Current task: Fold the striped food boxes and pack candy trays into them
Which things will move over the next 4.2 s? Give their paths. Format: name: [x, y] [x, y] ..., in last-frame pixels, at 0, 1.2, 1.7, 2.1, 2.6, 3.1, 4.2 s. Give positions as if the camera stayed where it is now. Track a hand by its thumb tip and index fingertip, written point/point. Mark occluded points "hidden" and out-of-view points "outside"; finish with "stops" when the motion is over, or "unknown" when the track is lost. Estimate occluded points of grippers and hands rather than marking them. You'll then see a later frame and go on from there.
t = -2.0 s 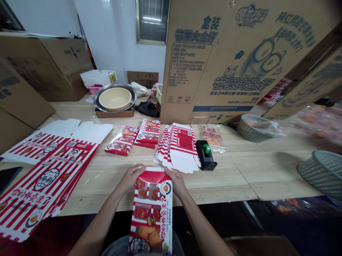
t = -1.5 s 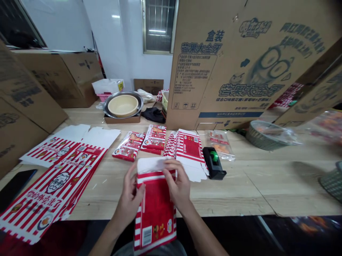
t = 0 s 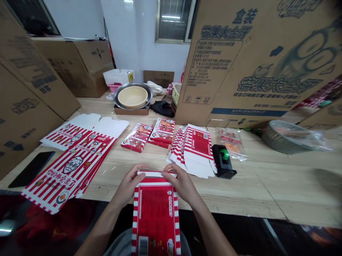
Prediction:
red striped food box: [156, 215] [158, 209] [141, 195] [147, 201] [157, 216] [140, 143] [136, 131]
red striped food box: [200, 147] [200, 147] [200, 147] [200, 147] [200, 147] [200, 147] [166, 197]
left hand: [145, 172]/[146, 169] [151, 169]/[149, 171] [149, 161]/[145, 166] [160, 165]/[156, 171] [179, 184]/[176, 188] [140, 135]/[141, 130] [182, 177]/[186, 170]
right hand: [163, 172]/[165, 172] [196, 172]/[192, 166] [233, 172]/[228, 174] [233, 176]/[228, 178] [176, 203]/[171, 165] [200, 172]/[195, 169] [191, 190]/[196, 182]

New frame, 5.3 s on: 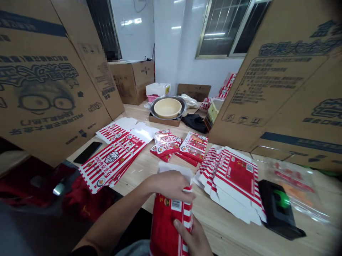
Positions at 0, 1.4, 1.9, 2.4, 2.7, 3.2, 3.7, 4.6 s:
red striped food box: [171, 213] [188, 224] [194, 235] [195, 240] [194, 242] [190, 239] [168, 200] [168, 216]
left hand: [194, 194]/[181, 197] [175, 186]/[179, 182] [182, 195]/[187, 190] [184, 197]/[187, 190] [181, 201]/[182, 185] [180, 195]/[183, 191] [167, 162]/[165, 160] [191, 182]/[191, 186]
right hand: [176, 215]/[173, 205] [217, 192]/[214, 178] [212, 195]/[211, 193] [205, 196]/[202, 194] [207, 203]/[201, 203] [221, 221]/[209, 207] [297, 213]/[290, 211] [295, 241]/[287, 240]

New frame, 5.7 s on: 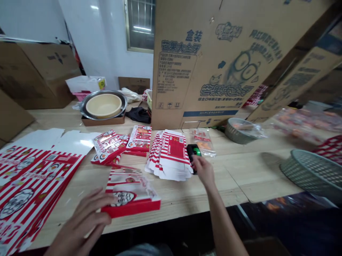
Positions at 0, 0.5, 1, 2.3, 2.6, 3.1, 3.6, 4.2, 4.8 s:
red striped food box: [130, 191] [131, 190] [134, 194] [147, 235] [143, 237] [142, 236] [145, 235] [133, 216] [129, 239]
clear plastic candy tray: [203, 142] [204, 142] [223, 163] [159, 157] [153, 164] [139, 238] [141, 239] hidden hidden
left hand: [100, 225]/[107, 227] [119, 185]/[116, 176] [124, 167]/[122, 165] [136, 189]/[134, 196] [132, 191]/[129, 194] [129, 184]/[124, 193] [134, 178]/[135, 176] [111, 192]/[103, 177] [115, 192]/[116, 189]
right hand: [194, 155]/[191, 157] [215, 150]/[215, 151] [233, 164]/[234, 167] [172, 145]/[178, 131] [165, 155]/[161, 146] [159, 190]/[157, 192] unknown

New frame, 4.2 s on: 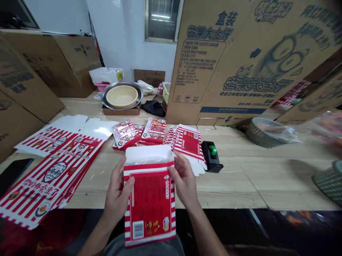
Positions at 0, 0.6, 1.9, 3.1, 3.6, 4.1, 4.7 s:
red striped food box: [150, 197] [145, 216] [149, 225] [134, 201] [147, 202] [144, 223] [150, 174]
left hand: [131, 174]/[123, 161] [133, 174]/[133, 173] [137, 190]/[137, 190] [131, 167]/[129, 166] [148, 171]/[146, 172] [164, 180]/[162, 184] [147, 136]/[148, 137]
right hand: [172, 167]/[175, 154] [160, 174]/[157, 174] [160, 186]/[155, 182] [218, 159]/[219, 163] [216, 165]/[213, 169] [178, 197]/[178, 164] [178, 165]/[167, 162]

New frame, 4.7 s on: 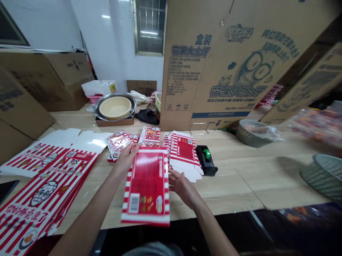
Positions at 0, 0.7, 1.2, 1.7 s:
red striped food box: [147, 185] [124, 142] [115, 136] [151, 134]
stack of packed striped boxes: [114, 156] [123, 150] [115, 141] [151, 136]
stack of packed striped boxes: [150, 136] [150, 140] [149, 137] [152, 142]
left hand: [142, 146]/[143, 147] [123, 139]/[119, 136] [114, 131]/[115, 135] [146, 127]/[149, 134]
right hand: [174, 173]/[163, 170] [157, 136]/[159, 133] [154, 131]/[154, 133] [160, 127]/[153, 134]

